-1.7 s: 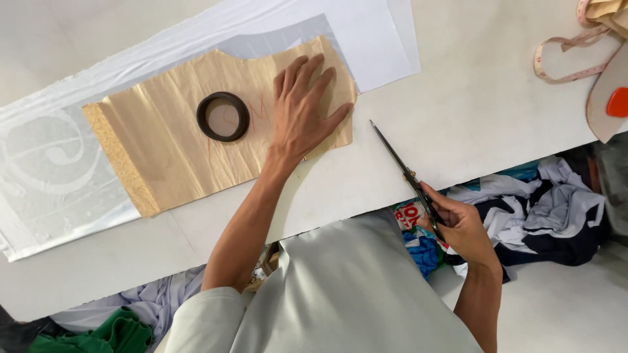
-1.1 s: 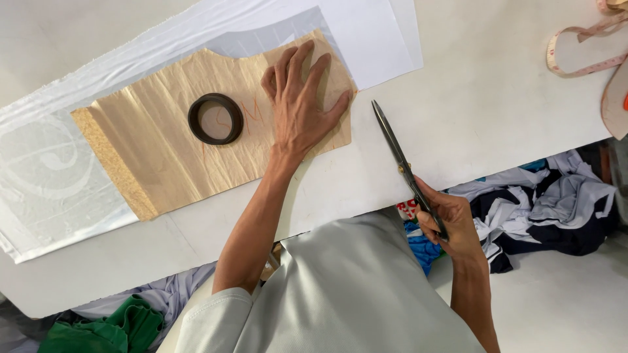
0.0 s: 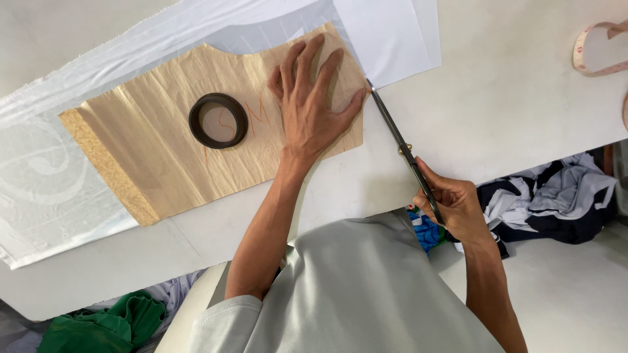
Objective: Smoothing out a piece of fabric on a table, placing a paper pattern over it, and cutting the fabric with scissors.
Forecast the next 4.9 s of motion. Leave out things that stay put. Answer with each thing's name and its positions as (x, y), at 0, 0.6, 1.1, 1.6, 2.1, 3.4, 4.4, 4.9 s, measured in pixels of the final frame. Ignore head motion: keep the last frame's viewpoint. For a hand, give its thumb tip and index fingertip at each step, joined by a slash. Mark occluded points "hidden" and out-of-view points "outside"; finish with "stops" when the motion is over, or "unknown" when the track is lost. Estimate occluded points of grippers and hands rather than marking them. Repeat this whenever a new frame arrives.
black tailor's scissors: (405, 150) (404, 141) (400, 134) (394, 123) (388, 112) (399, 94) (459, 118) (446, 15)
right hand: (415, 199)/(416, 160) (413, 193)/(413, 151) (407, 187)/(410, 144) (402, 177)/(405, 133) (394, 168)/(399, 122) (409, 153)/(416, 106) (457, 192)/(481, 136) (431, 90)/(467, 35)

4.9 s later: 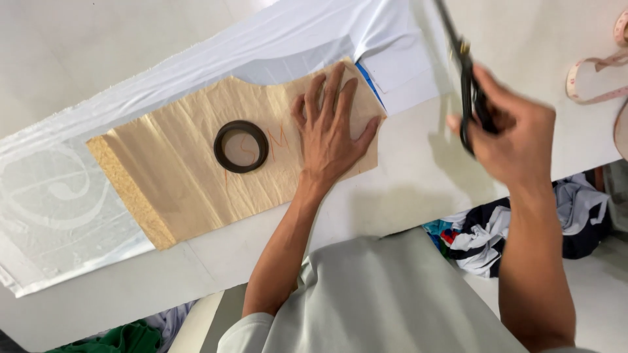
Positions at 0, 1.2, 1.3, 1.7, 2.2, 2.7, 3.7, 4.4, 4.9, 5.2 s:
black tailor's scissors: (460, 51) (438, 136) (439, 143) (412, 139) (410, 135) (399, 126) (392, 118) (380, 101) (372, 84) (366, 69)
right hand: (448, 117)/(479, 69) (446, 191)/(454, 148) (449, 200)/(455, 156) (428, 192)/(427, 152) (428, 185)/(424, 148) (409, 179)/(413, 138) (401, 171)/(403, 133) (389, 152)/(389, 114) (379, 138)/(380, 98) (372, 119)/(373, 84)

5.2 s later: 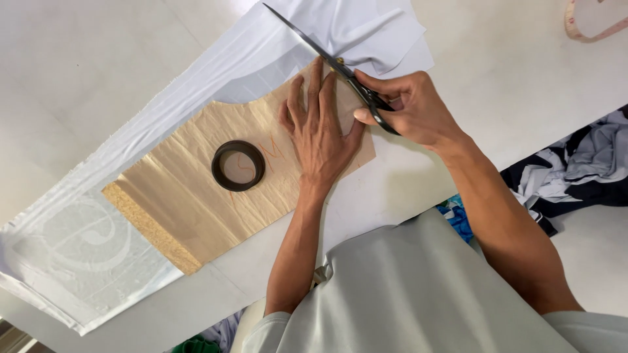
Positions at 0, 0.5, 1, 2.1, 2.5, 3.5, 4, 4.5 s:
black tailor's scissors: (339, 66) (332, 48) (487, 152) (508, 126) (513, 48) (465, 13) (432, 26) (402, 7)
wide white fabric scrap: (365, 31) (365, 31) (430, 25) (450, 164) (436, 204) hidden hidden hidden
left hand: (361, 107)/(331, 75) (358, 108)/(335, 74) (404, 51)/(361, 9) (442, 160)/(440, 155) (429, 202)/(424, 203) (276, 130)/(257, 134) (320, 105)/(315, 95) (309, 105)/(309, 97)
right hand: (356, 114)/(351, 78) (345, 100)/(342, 57) (472, 208)/(501, 164) (533, 211)/(516, 116) (504, 106)/(502, 87) (492, 63)/(482, 4) (495, 49)/(456, 15) outside

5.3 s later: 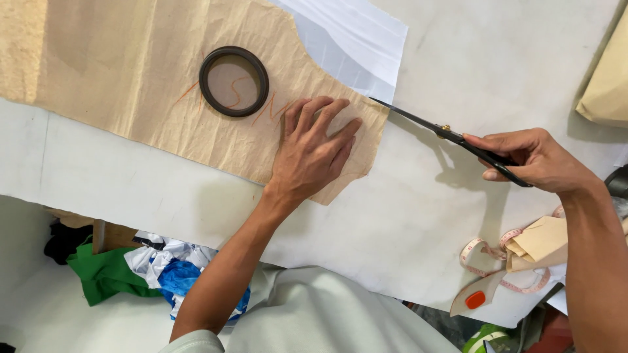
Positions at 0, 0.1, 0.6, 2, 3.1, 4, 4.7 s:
black tailor's scissors: (444, 131) (446, 132) (439, 129) (402, 120) (382, 120) (363, 125) (343, 117)
left hand: (346, 131)/(356, 124) (345, 130)/(356, 124) (345, 130)/(356, 124) (345, 129)/(357, 123) (298, 82)/(292, 53) (290, 71)/(286, 51) (293, 82)/(287, 45)
right hand: (485, 179)/(467, 139) (485, 180)/(466, 139) (478, 177)/(461, 138) (433, 171)/(420, 130) (406, 178)/(399, 135) (375, 184)/(380, 140) (338, 179)/(354, 136)

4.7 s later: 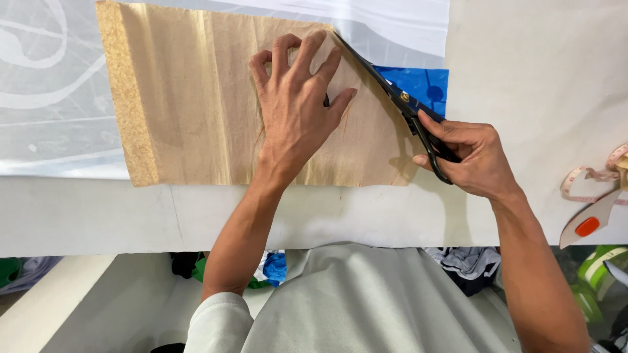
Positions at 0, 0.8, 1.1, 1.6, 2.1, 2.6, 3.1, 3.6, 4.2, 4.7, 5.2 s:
black tailor's scissors: (403, 99) (385, 101) (376, 97) (362, 84) (352, 69) (368, 52) (424, 70) (409, 35) (401, 26) (381, 20) (356, 14)
left hand: (348, 87)/(336, 57) (343, 87)/(334, 54) (340, 87)/(333, 56) (339, 83)/(334, 53) (336, 80)/(333, 52) (348, 80)/(336, 58) (94, 220)/(91, 223) (96, 217)/(98, 219) stops
right hand: (415, 159)/(420, 114) (390, 161)/(398, 117) (378, 157)/(388, 114) (363, 147)/(372, 102) (351, 132)/(360, 88) (369, 115)/(384, 70) (460, 126)/(451, 84) (471, 77)/(441, 35) (458, 68)/(432, 26) (437, 66)/(410, 24) (413, 60)/(387, 19)

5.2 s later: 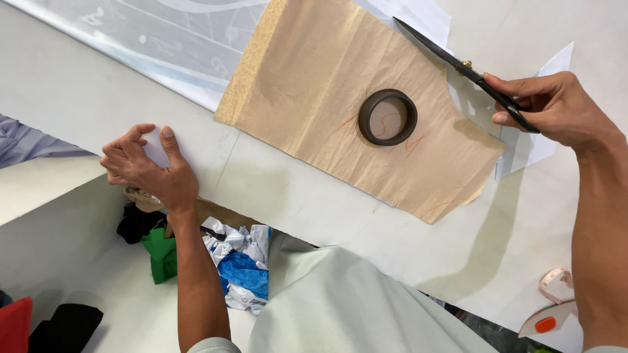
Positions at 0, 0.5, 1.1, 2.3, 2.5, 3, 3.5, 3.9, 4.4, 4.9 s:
black tailor's scissors: (464, 68) (445, 55) (421, 36) outside outside outside outside outside outside outside
right hand: (494, 121)/(485, 82) (475, 108)/(466, 68) (453, 89)/(442, 50) (396, 45)/(388, 5) (396, 42)/outside (377, 22)/outside (356, 2)/outside outside outside outside

